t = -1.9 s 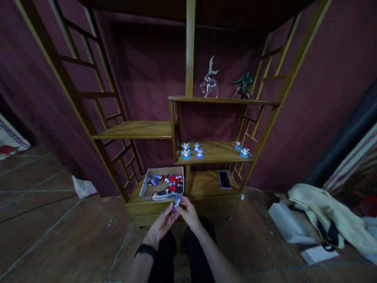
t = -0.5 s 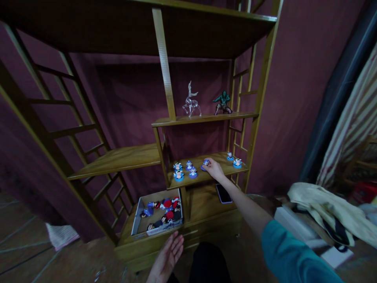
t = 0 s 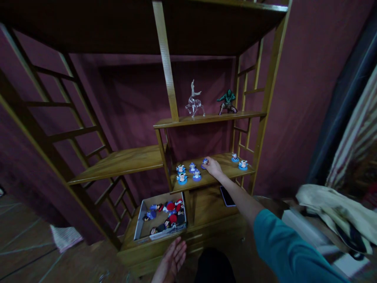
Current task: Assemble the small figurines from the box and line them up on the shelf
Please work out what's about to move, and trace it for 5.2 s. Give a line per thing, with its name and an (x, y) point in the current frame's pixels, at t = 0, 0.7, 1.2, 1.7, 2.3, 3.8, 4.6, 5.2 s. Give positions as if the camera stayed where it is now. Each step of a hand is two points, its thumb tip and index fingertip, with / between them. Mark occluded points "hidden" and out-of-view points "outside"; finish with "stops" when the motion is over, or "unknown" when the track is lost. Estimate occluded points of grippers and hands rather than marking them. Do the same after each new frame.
left hand: (176, 246)/(180, 239) (176, 246)/(180, 239) (176, 246)/(180, 239) (176, 246)/(180, 239) (176, 246)/(178, 239) (166, 254)/(166, 244) (156, 222)/(155, 217) (134, 224)/(132, 221)
right hand: (204, 166)/(204, 162) (203, 167)/(204, 166) (203, 172)/(203, 162) (202, 171)/(204, 164) (203, 171)/(203, 165) (208, 167)/(206, 161) (206, 167)/(207, 160) (214, 173)/(213, 169)

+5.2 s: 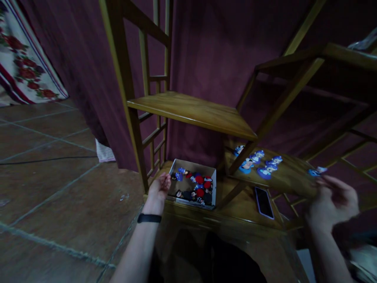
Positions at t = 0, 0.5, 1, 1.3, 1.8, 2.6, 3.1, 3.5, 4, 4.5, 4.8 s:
small purple and white figurine: (181, 171) (181, 171) (181, 171) (181, 171) (181, 173) (194, 181) (193, 179) (202, 182) (203, 182) stops
round purple figurine base: (179, 177) (179, 177) (179, 180) (184, 187) (184, 187) (184, 187) (184, 187) (184, 187) (184, 187) (187, 185) (189, 183)
left hand: (166, 177)/(165, 173) (165, 175)/(165, 172) (163, 174)/(162, 171) (163, 175)/(162, 172) (162, 174)/(162, 171) (185, 181)/(185, 178) (195, 184)/(195, 180) (184, 181)/(183, 177) (181, 185)/(183, 182) (185, 185)/(187, 182) (188, 183)/(190, 181)
right hand: (320, 185)/(325, 179) (190, 184)/(183, 177) (182, 181)/(178, 177) (188, 176)/(184, 172) (182, 175)/(182, 172) (192, 185)/(196, 185) (195, 182)/(194, 178) (204, 177)/(205, 176) (206, 177)/(206, 175) stops

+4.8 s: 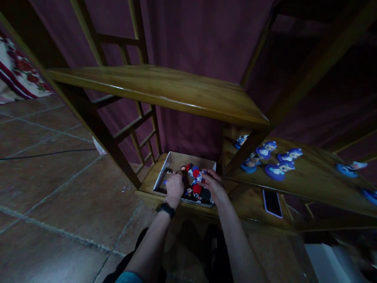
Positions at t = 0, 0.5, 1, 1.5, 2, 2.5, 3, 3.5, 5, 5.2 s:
small purple and white figurine: (199, 178) (194, 174) (192, 173) (191, 172) (191, 173) (189, 173) stops
left hand: (182, 180)/(185, 178) (189, 180)/(189, 176) (191, 180)/(189, 176) (187, 176)/(187, 176) stops
right hand: (202, 174)/(204, 172) (199, 173)/(201, 169) (196, 173)/(198, 169) (196, 173)/(198, 168) (196, 174)/(198, 169) (193, 175)/(196, 170) (191, 174)/(194, 170) (190, 174)/(193, 171) (189, 177)/(188, 170) (190, 177)/(189, 170)

